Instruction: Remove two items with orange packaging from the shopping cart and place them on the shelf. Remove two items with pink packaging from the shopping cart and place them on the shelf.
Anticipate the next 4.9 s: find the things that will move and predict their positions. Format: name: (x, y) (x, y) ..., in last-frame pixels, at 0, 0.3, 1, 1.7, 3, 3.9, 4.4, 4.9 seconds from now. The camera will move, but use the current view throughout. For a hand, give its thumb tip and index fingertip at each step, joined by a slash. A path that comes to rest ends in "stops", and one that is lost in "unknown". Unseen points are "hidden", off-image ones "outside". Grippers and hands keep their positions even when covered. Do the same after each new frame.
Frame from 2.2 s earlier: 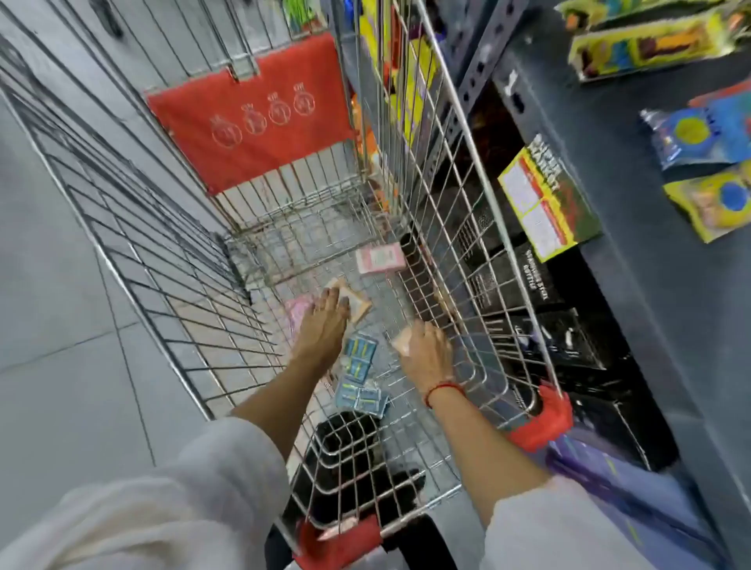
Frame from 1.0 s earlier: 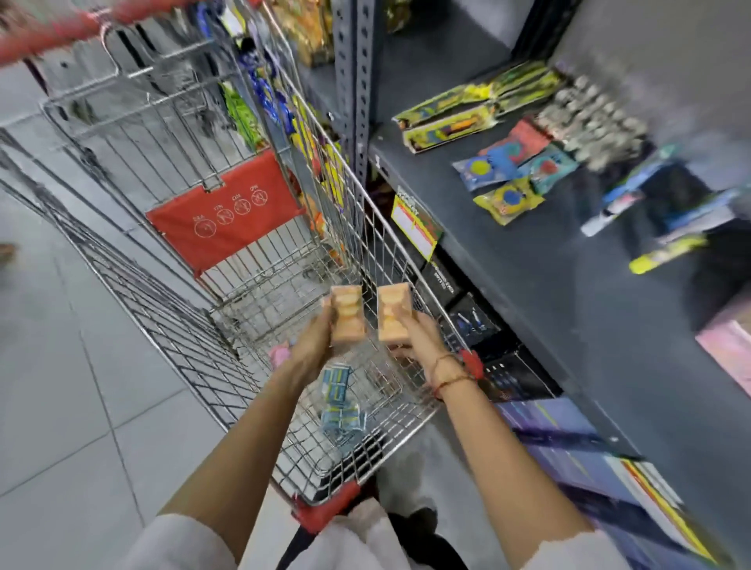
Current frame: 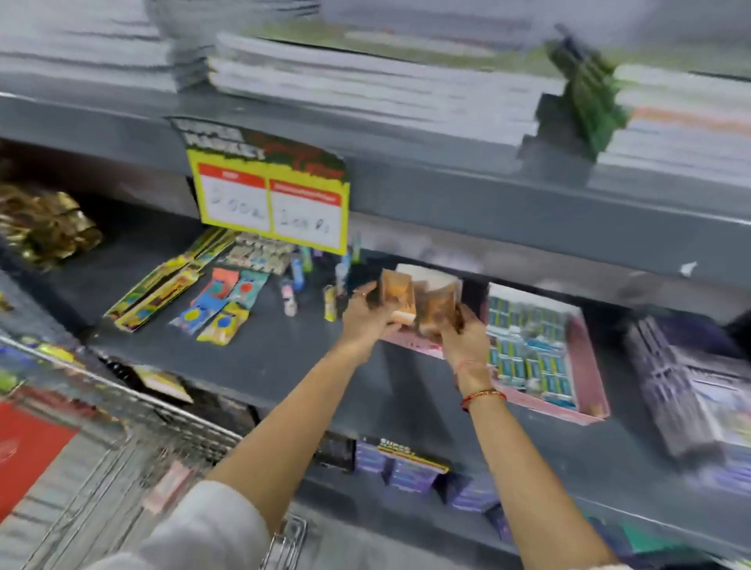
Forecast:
small pink box: outside outside outside outside outside outside (80, 548) (231, 344)
small pink box: (168, 485) (168, 485) (168, 485) (168, 485) (168, 485) (159, 534) (150, 477) (305, 328)
left hand: (403, 300)/(385, 285) (401, 299)/(401, 288) (393, 289)/(388, 294) (370, 333)/(368, 320) outside outside (90, 554)/(101, 554) (233, 350)/(238, 352)
right hand: (438, 305)/(441, 303) (434, 326)/(441, 312) (443, 332)/(445, 311) (426, 335)/(424, 321) (180, 507)/(167, 487) (161, 537)/(167, 540) (156, 483)/(156, 481) (313, 336)/(311, 340)

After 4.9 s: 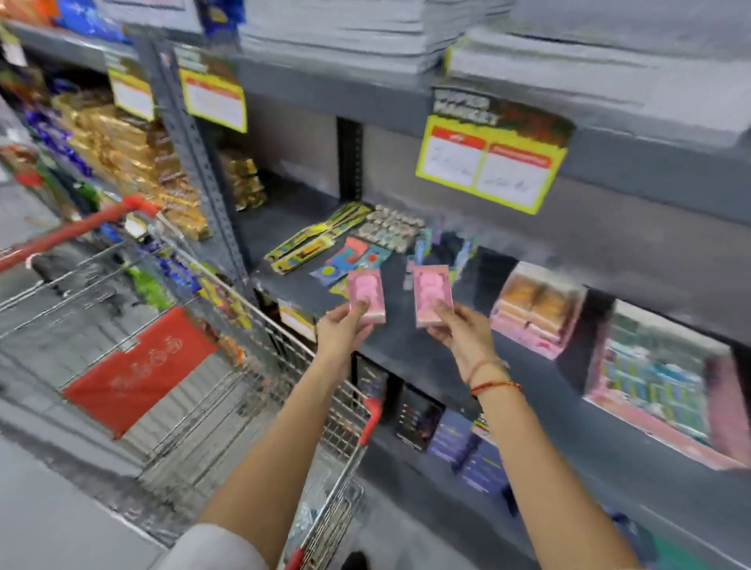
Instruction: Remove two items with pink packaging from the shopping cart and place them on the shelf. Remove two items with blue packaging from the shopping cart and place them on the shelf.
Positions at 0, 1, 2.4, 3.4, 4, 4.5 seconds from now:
small pink box: (366, 295) (521, 286) stops
small pink box: (432, 294) (555, 295) stops
blue striped pack: hidden hidden hidden (280, 491) (279, 486) (243, 442)
blue striped pack: hidden hidden hidden (289, 528) (290, 533) (292, 436)
left hand: (366, 301)/(367, 305) (516, 308)/(520, 283) (452, 307)/(455, 286) (269, 480)/(253, 488) (276, 483)/(265, 490) (237, 440)/(232, 448)
right hand: (434, 304)/(435, 306) (568, 321)/(564, 298) (487, 313)/(495, 283) (292, 503)/(294, 496) (294, 512)/(302, 514) (291, 437)/(303, 439)

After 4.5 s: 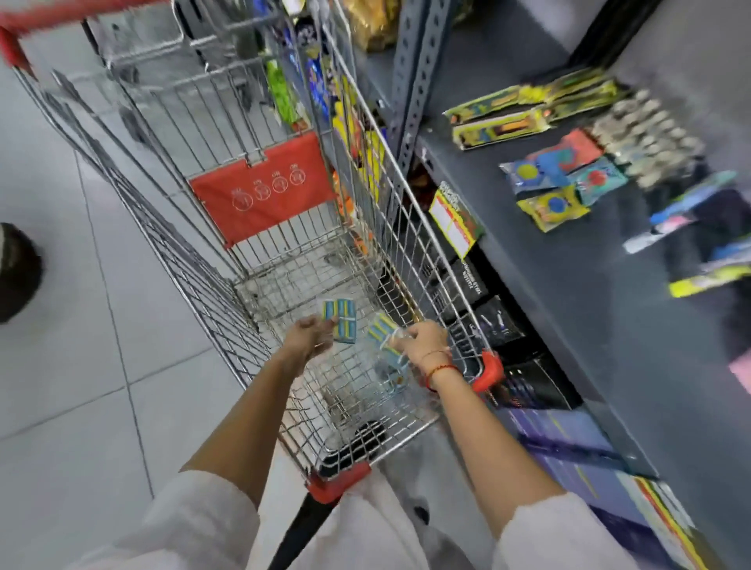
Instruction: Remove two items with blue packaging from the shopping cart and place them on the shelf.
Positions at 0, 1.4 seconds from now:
blue striped pack: (340, 320) outside
blue striped pack: (387, 336) outside
left hand: (337, 318)/(331, 323) outside
right hand: (390, 342)/(402, 353) outside

